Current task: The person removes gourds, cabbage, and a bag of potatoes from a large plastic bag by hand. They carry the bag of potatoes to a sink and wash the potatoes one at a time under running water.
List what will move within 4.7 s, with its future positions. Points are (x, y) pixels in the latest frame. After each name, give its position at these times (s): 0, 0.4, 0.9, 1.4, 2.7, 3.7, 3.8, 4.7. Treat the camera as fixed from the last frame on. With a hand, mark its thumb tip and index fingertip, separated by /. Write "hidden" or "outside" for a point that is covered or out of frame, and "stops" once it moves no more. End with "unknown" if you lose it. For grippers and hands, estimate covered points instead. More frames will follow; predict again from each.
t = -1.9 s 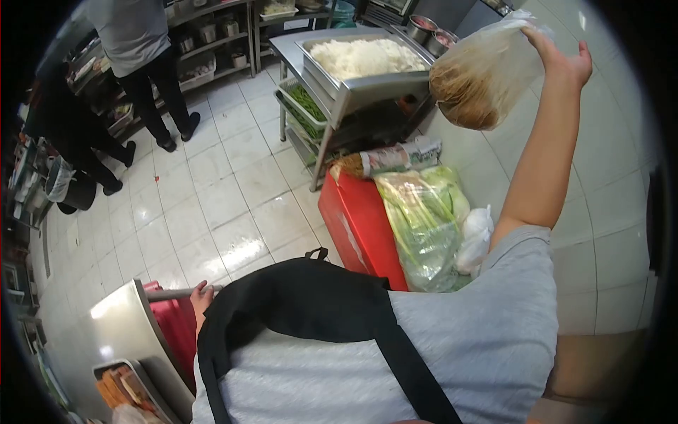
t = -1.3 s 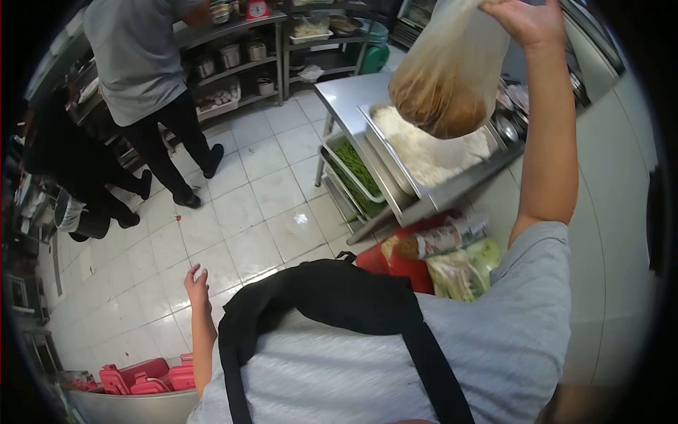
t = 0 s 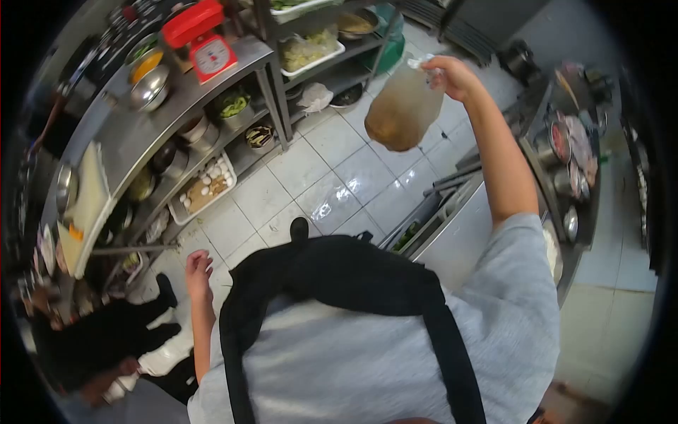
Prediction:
clear plastic potato bag: (404, 106) (422, 60) (466, 37) (511, 30) (580, 105) (570, 123) stops
left hand: (205, 253)/(204, 251) (336, 56)/(334, 57) (459, 32)/(455, 31) (512, 21)/(511, 24) (585, 106)/(585, 106) (576, 118)/(574, 119) stops
right hand: (426, 63)/(422, 64) (444, 33)/(444, 34) (472, 14)/(473, 17) (528, 29)/(530, 27) (582, 102)/(582, 104) (572, 142)/(573, 144) (569, 141)/(569, 145) (571, 123)/(571, 123)

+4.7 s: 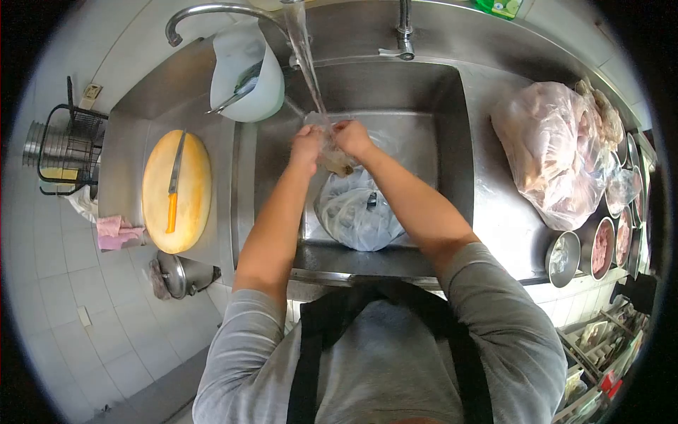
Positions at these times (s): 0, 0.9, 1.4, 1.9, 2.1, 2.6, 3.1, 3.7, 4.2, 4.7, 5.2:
clear plastic potato bag: (334, 148) (303, 170) (302, 145) (345, 139) (354, 140) (343, 142) (328, 144) (401, 148) (431, 185) (525, 369) outside
left hand: (318, 129)/(323, 130) (291, 140)/(298, 137) (285, 152)/(283, 143) (348, 152)/(339, 144) (336, 146)/(332, 141) (330, 98)/(334, 95) (281, 130)/(280, 132) (392, 123)/(383, 112) (448, 177)/(445, 147) (333, 77)/(338, 76) (319, 99)/(330, 100)
right hand: (332, 132)/(327, 131) (300, 153)/(296, 134) (289, 124)/(286, 117) (342, 131)/(344, 125) (359, 122)/(359, 113) (357, 122)/(352, 118) (343, 99)/(345, 96) (412, 131)/(418, 118) (469, 189)/(441, 174) (522, 380)/(532, 363) outside

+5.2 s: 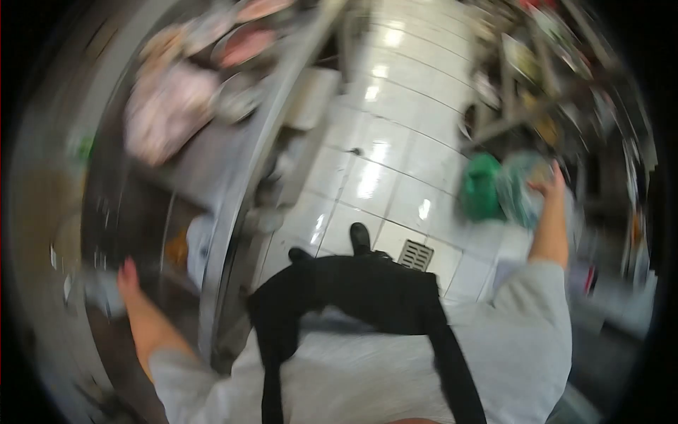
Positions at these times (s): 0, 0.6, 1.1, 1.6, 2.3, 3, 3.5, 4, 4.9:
yellow-brown potato: hidden hidden (162, 258) (168, 257) (122, 281) (134, 268) (127, 283) (128, 276) (121, 293)
left hand: (120, 263)/(124, 257) (135, 260)/(135, 258) (159, 274)/(160, 272) (165, 269)/(168, 268) (111, 286)/(115, 271) (118, 277)/(121, 268) (115, 289)/(114, 285) (119, 279)/(125, 277) (126, 297)/(115, 297)
right hand: (553, 159)/(542, 160) (154, 232)/(155, 233) (177, 264)/(163, 256) (173, 265)/(164, 249) (111, 294)/(111, 278) (117, 272)/(117, 265) (121, 271)/(123, 280) (115, 267)/(117, 276) (111, 296)/(113, 279)

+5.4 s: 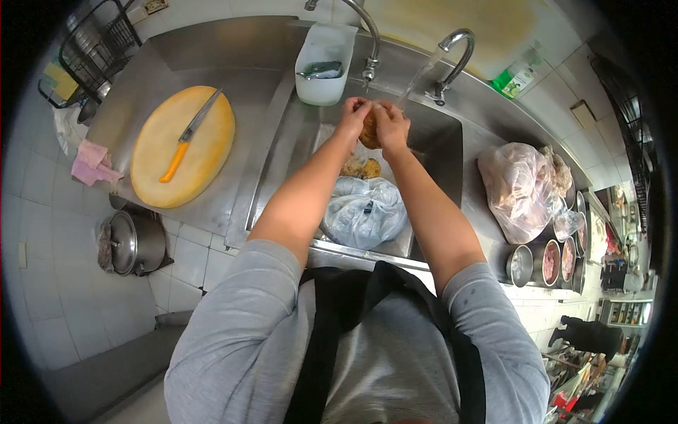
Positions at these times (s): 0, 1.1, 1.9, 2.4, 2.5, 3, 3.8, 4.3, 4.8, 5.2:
yellow-brown potato: (370, 127) (334, 144) (253, 103) stops
yellow-brown potato: (370, 169) (370, 169) (378, 158) (361, 141) (367, 142) (385, 127) (368, 133) (381, 121) (284, 98) (251, 129)
mottled brown potato: (352, 166) (352, 166) (352, 166) (352, 166) (352, 166) (352, 166) (352, 166) (352, 166) (352, 166) (340, 159)
left hand: (370, 103)/(365, 100) (341, 135)/(329, 124) (256, 82)/(243, 76) (358, 120)/(360, 119) (359, 115)/(365, 115) (370, 109)/(379, 113) (364, 104)/(379, 112) (371, 107)/(373, 106) (291, 89)/(283, 80) (246, 125)/(240, 114)
right hand: (383, 109)/(388, 104) (378, 125)/(374, 124) (369, 160)/(376, 152) (368, 121)/(361, 121) (370, 116)/(366, 113) (393, 107)/(384, 112) (367, 103)/(371, 107) (378, 116)/(386, 117) (340, 148)/(338, 146) (336, 158)/(341, 143)

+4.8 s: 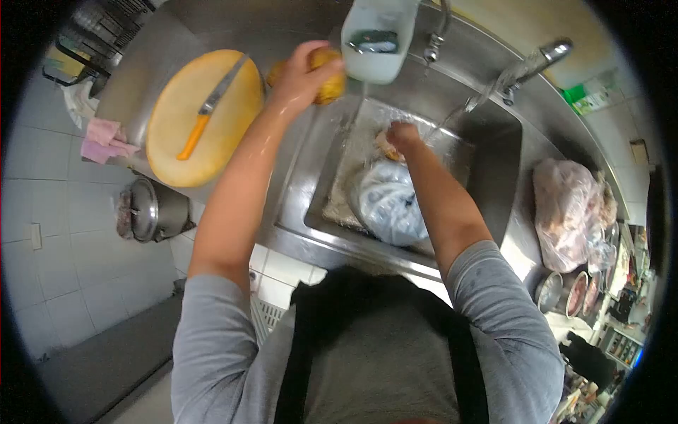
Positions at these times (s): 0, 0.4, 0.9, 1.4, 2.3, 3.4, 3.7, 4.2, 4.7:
yellow-brown potato: (326, 74) (283, 101) (289, 97) stops
mottled brown potato: (390, 147) (383, 138) (368, 131) (395, 128) (466, 124) (443, 138) (458, 130) (442, 115) (444, 127)
left hand: (337, 65)/(327, 52) (277, 100)/(270, 85) (277, 72)/(280, 47) (421, 91)/(439, 91) (460, 87)/(467, 95) (442, 100)/(458, 112) (444, 92)/(454, 103) (439, 83)/(440, 85) (443, 117)/(440, 109)
right hand: (387, 131)/(385, 129) (379, 140)/(387, 123) (356, 134)/(378, 121) (439, 110)/(448, 100) (474, 108)/(459, 102) (431, 111)/(433, 105) (471, 107)/(455, 105) (450, 93)/(450, 99) (452, 103)/(453, 106)

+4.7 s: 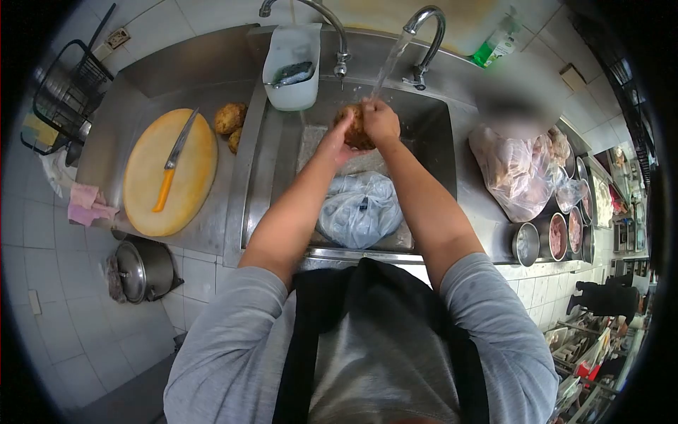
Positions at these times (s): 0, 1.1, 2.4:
mottled brown potato: (357, 126) (227, 86) hidden
left hand: (353, 118)/(353, 113) (227, 81)/(206, 90) (491, 318)/(494, 318)
right hand: (359, 104)/(364, 107) (437, 109)/(441, 110) (486, 413)/(488, 417)

